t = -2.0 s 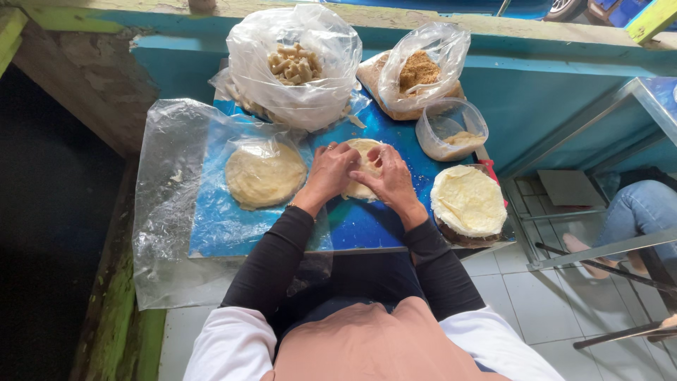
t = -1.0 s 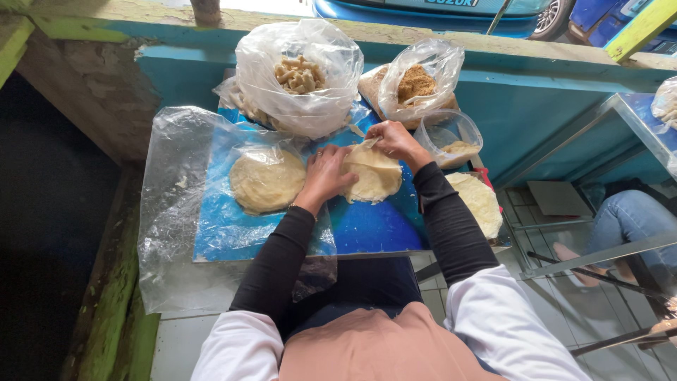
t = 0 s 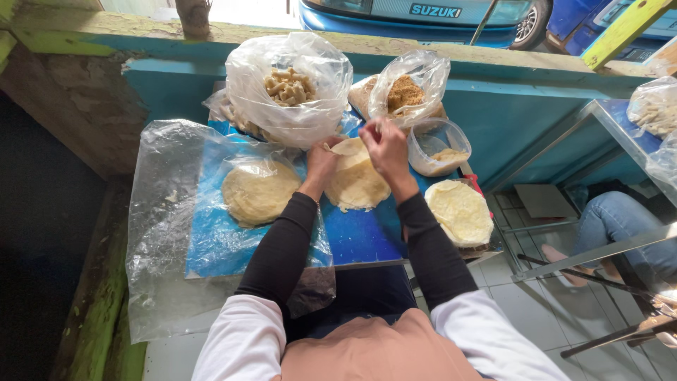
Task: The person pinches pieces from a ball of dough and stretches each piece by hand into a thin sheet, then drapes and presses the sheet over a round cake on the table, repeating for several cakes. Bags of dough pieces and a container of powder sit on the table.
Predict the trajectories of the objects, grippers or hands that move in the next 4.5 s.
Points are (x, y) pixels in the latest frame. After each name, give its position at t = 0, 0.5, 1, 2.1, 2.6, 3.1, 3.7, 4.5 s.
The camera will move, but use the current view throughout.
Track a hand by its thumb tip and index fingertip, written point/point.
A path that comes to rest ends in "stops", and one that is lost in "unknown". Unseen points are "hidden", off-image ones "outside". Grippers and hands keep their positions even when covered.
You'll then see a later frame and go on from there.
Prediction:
thin round dough sheet: (354, 167) (352, 156) (339, 145) (399, 218) (484, 169) (456, 209) stops
left hand: (348, 145)/(349, 139) (344, 144)/(343, 134) (324, 131)/(321, 121) (407, 196)/(403, 195) (448, 172)/(459, 164) (433, 214)/(434, 211) (442, 205)/(436, 201) (420, 227)/(424, 227)
right hand: (360, 130)/(367, 130) (359, 165)/(365, 162) (360, 166)/(363, 162) (416, 204)/(412, 188) (507, 167)/(506, 163) (469, 226)/(470, 222) (434, 230)/(447, 223) (435, 245)/(434, 231)

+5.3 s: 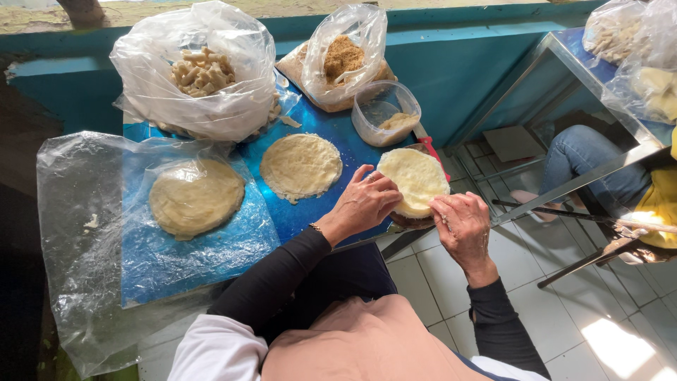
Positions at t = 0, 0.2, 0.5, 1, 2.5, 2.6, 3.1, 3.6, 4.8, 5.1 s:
left hand: (396, 202)/(397, 200) (397, 196)/(399, 194) (402, 189)/(401, 186) (394, 160)/(394, 158) (308, 182)/(314, 172) (277, 179)/(280, 167) (277, 178)/(279, 172) (277, 179)/(279, 174) (300, 166)/(300, 147) (280, 158)/(289, 137)
right hand: (434, 210)/(432, 202) (429, 210)/(430, 200) (435, 197)/(435, 191) (447, 177)/(448, 171) (413, 178)/(417, 172) (360, 184)/(363, 177) (306, 191)/(311, 181) (303, 181)/(308, 178) (334, 149)/(334, 142) (346, 145)/(323, 149)

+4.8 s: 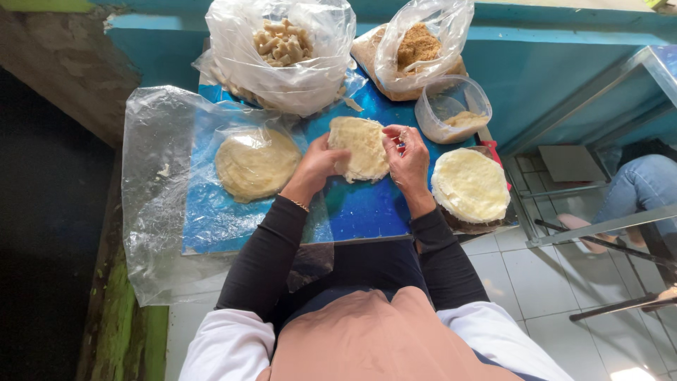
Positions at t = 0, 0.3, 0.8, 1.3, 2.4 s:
left hand: (349, 149)/(351, 131) (331, 138)/(343, 120) (376, 166)/(370, 149) (376, 159)/(369, 154) (365, 148)/(362, 146)
right hand: (386, 138)/(387, 131) (399, 136)/(374, 137) (392, 130)/(376, 134) (389, 131)/(373, 130) (371, 149)/(371, 132)

